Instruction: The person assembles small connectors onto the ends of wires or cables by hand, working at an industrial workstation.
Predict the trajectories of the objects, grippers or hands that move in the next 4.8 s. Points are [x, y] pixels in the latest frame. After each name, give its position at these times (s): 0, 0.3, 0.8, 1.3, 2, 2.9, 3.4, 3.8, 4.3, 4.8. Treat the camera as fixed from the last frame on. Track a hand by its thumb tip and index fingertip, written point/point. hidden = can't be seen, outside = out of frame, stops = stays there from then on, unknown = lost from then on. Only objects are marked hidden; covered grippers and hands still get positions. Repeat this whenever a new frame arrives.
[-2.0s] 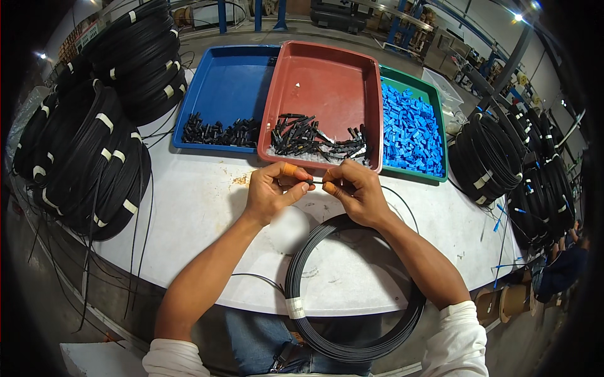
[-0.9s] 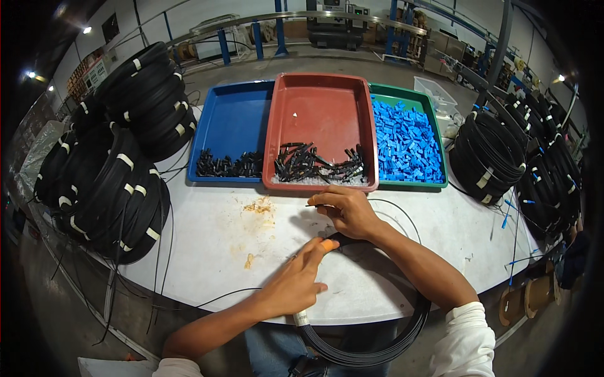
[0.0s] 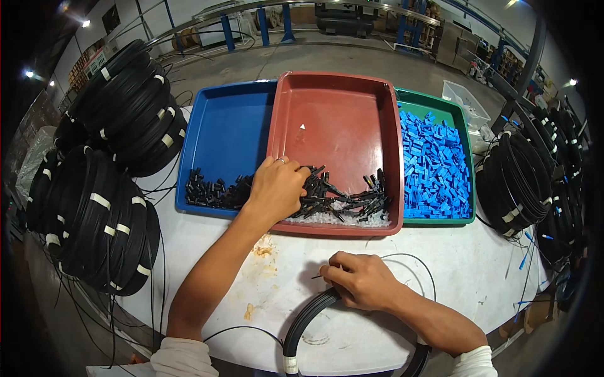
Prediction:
coiled black cable with white tape: [357, 347] [355, 348] [352, 332] [357, 340] [358, 344] [357, 346] stops
black connector body: hidden hidden [320, 223] [311, 234] [315, 256] [325, 264] [323, 263] [318, 265] [318, 264] [312, 263]
left hand: [298, 189]/[304, 178] [299, 195]/[302, 184] [316, 214]/[318, 202] [312, 241]/[310, 217] [303, 248]/[308, 241] [310, 256]/[327, 242] [318, 262]/[324, 237] [330, 268]/[314, 235] [332, 269]/[310, 238] [327, 267]/[301, 244]
right hand: [335, 281]/[325, 275] [331, 277]/[324, 267] [333, 254]/[330, 252] [336, 259]/[334, 257] [347, 261]/[348, 254] [348, 271]/[340, 258] [349, 268]/[343, 259] [348, 270]/[342, 263] [350, 267]/[342, 262] [357, 265]/[351, 257]

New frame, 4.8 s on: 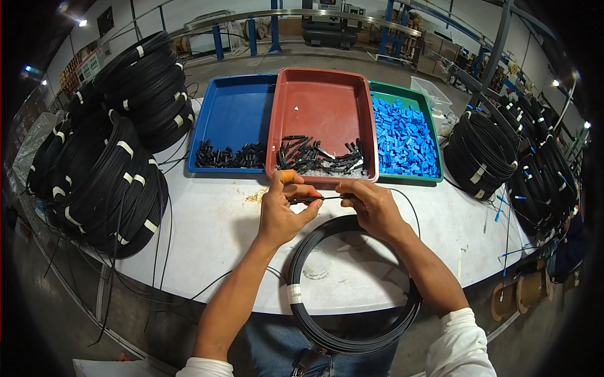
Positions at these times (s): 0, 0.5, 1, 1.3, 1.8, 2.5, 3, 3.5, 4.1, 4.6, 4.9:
black connector body: [309, 200] [309, 200] [318, 207] [322, 210] [325, 205] [329, 209] [326, 212] [327, 210] [328, 207] stops
left hand: [320, 205]/[299, 181] [322, 205]/[301, 186] [329, 209]/[303, 186] [329, 215]/[303, 184] [324, 210]/[322, 201] [326, 215]/[326, 206] [324, 218]/[316, 215] [327, 217]/[319, 214] [327, 215]/[326, 204] [324, 211]/[322, 202] [327, 211]/[325, 206]
right hand: [345, 202]/[339, 190] [340, 203]/[345, 198] [347, 207]/[343, 206] [344, 211]/[341, 209] [338, 205]/[341, 200] [341, 211]/[338, 206] [338, 209]/[338, 205] stops

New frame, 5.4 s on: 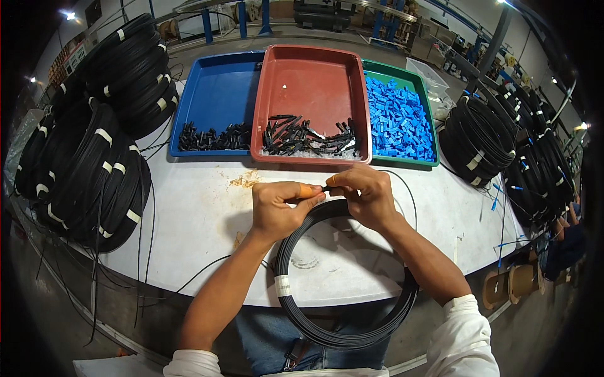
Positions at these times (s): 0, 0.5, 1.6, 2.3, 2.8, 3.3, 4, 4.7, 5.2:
black connector body: [324, 189] [325, 188] [326, 194] [325, 190] [324, 193] [319, 182] [311, 189] [306, 206] [304, 204]
left hand: [319, 196]/[317, 192] [321, 193]/[321, 190] [319, 198]/[322, 196] [316, 190]/[317, 190] [314, 194]/[315, 193] [305, 182]/[292, 156] [298, 181]/[290, 157] [316, 138]/[329, 137] [315, 137]/[321, 135]
right hand: [340, 189]/[332, 181] [341, 188]/[336, 183] [336, 198]/[333, 192] [341, 192]/[336, 190] [336, 197]/[332, 192] [332, 189]/[332, 179] [339, 204]/[311, 182] [332, 212]/[319, 198] [330, 208]/[317, 196]

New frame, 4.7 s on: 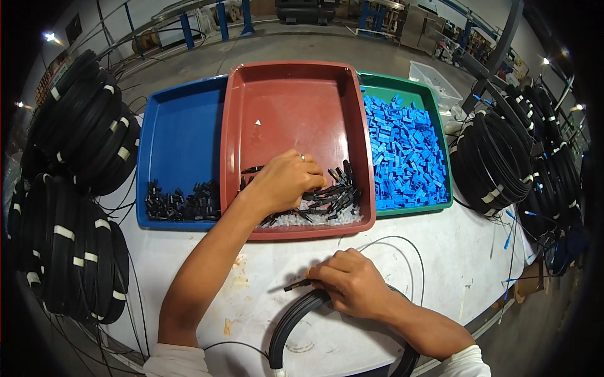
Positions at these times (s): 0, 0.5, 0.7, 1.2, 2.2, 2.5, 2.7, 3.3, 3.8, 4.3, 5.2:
coiled black cable with white tape: [344, 349] [343, 352] [344, 339] [344, 334] [345, 346] [345, 345] [345, 342] [345, 342] [339, 339] [342, 341] [332, 332]
black connector body: [295, 285] [293, 279] [302, 246] [301, 244] [295, 253] [295, 254] [298, 246] [304, 262] [289, 265] [282, 285] [288, 260]
small clear plastic cap: hidden hidden [298, 166] [265, 236] [285, 251] [286, 252] [284, 246] [290, 262] hidden hidden hidden
left hand: [303, 186]/[319, 183] [301, 183]/[309, 182] [298, 177]/[301, 175] [264, 232]/[265, 228] [280, 256]/[279, 244] [282, 257]/[282, 247] [286, 253]/[277, 229] [282, 269]/[280, 250] [281, 255]/[266, 213] [388, 151]/[398, 144] [383, 123]/[387, 114]
right hand: [326, 287]/[310, 275] [324, 279]/[308, 271] [331, 257]/[317, 245] [324, 250]/[305, 236] [329, 259]/[307, 252] [329, 260]/[305, 256] [326, 246]/[318, 235] [325, 261]/[319, 239] [307, 269]/[303, 260] [302, 285]/[295, 274] [309, 264]/[298, 256]

